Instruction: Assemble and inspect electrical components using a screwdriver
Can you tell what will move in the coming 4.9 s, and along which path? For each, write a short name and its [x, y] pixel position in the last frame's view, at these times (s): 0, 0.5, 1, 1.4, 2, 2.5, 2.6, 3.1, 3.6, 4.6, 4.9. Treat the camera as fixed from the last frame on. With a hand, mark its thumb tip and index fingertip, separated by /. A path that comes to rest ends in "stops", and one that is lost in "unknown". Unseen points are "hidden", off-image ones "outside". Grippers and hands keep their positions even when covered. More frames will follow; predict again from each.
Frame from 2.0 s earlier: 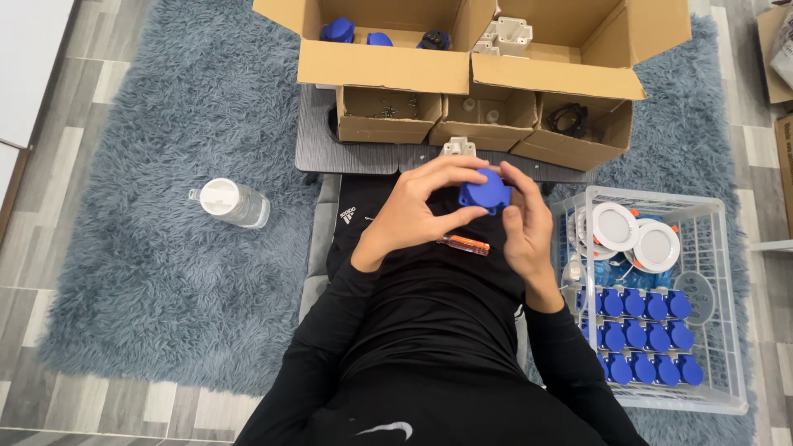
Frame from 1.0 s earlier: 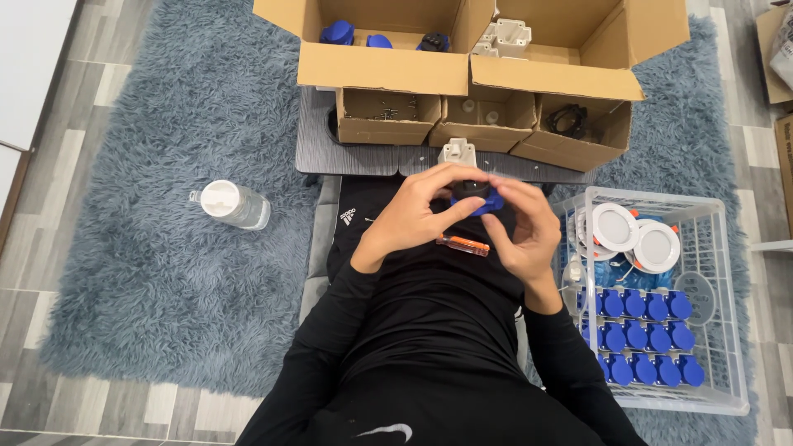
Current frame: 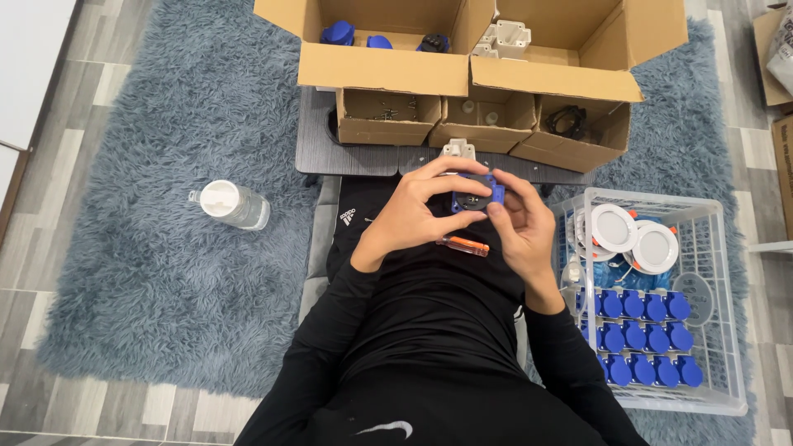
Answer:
blue round socket with flip cover: [477, 192] [480, 193] [479, 188] [480, 188] [476, 190] [474, 188] [469, 184] [490, 154] [470, 91] [437, 36] [437, 36]
left hand: [485, 217]/[490, 192] [485, 215]/[493, 175] [475, 195]/[483, 162] [481, 209]/[485, 178] [475, 209]/[481, 180] [475, 207]/[478, 166] [474, 204]/[477, 162] [479, 180]/[494, 136] [456, 117]/[474, 76] [494, 94]/[496, 56] [585, 262]/[607, 238]
right hand: [492, 204]/[499, 173] [497, 201]/[507, 175] [482, 206]/[499, 185] [491, 204]/[504, 170] [484, 207]/[495, 171] [483, 207]/[509, 158] [478, 212]/[507, 163] [391, 351]/[369, 347] [378, 334]/[377, 336] [360, 382]/[347, 388] [340, 388]/[336, 375]

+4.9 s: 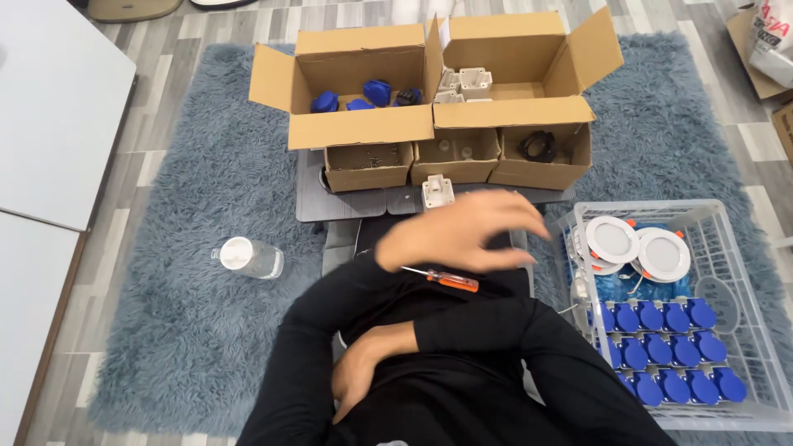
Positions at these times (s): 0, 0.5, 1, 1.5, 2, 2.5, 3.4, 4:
white square plastic housing: [437, 192] [437, 192] [437, 192] [423, 177] [421, 190] [424, 192] [419, 196] [369, 174]
left hand: [526, 262]/[542, 237] [572, 350]/[584, 347] [543, 329]/[551, 317] [453, 201]/[421, 172] [441, 211]/[408, 174] [436, 214]/[419, 174] [437, 217]/[418, 182] [393, 189]/[360, 162]
right hand: [337, 420]/[339, 411] [330, 407]/[337, 402] [341, 415]/[349, 407] [329, 406]/[344, 400] [412, 257]/[410, 257] [449, 215]/[455, 192] [460, 193]/[459, 190] [400, 214]/[402, 197]

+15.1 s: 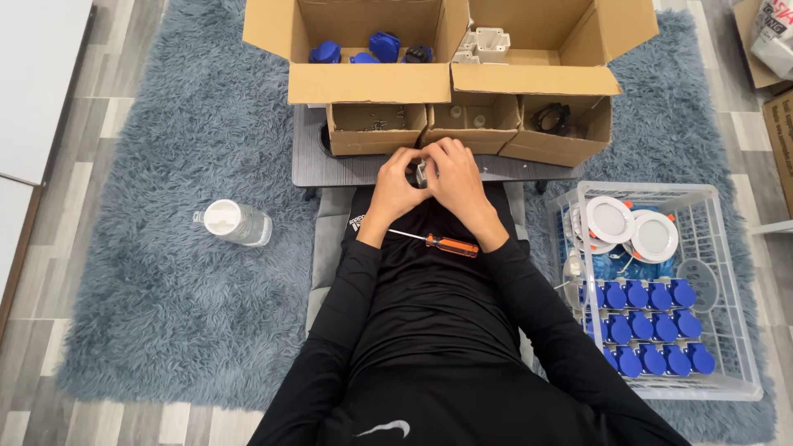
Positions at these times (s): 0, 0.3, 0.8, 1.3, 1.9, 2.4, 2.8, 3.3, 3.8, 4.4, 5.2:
right hand: [430, 159]/[423, 159] [428, 160]/[422, 161] [429, 160]/[423, 159] [430, 159]/[424, 159] [430, 163]/[425, 161] [430, 164]/[425, 162] [432, 166]/[428, 159] [452, 159]/[450, 150] [456, 156]/[453, 147] [452, 155]/[452, 142] [434, 163]/[431, 162]

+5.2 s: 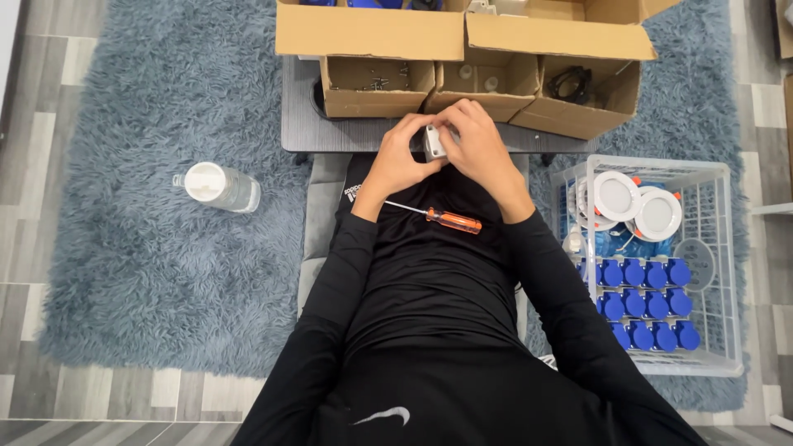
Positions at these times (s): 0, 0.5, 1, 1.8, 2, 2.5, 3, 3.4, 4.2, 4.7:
right hand: [440, 128]/[436, 127] [441, 127]/[436, 126] [442, 127]/[436, 125] [443, 127]/[436, 126] [442, 126]/[437, 125] [443, 124]/[438, 124] [442, 126]/[437, 125] [442, 127]/[437, 126] [469, 132]/[464, 127] [459, 144]/[453, 143]

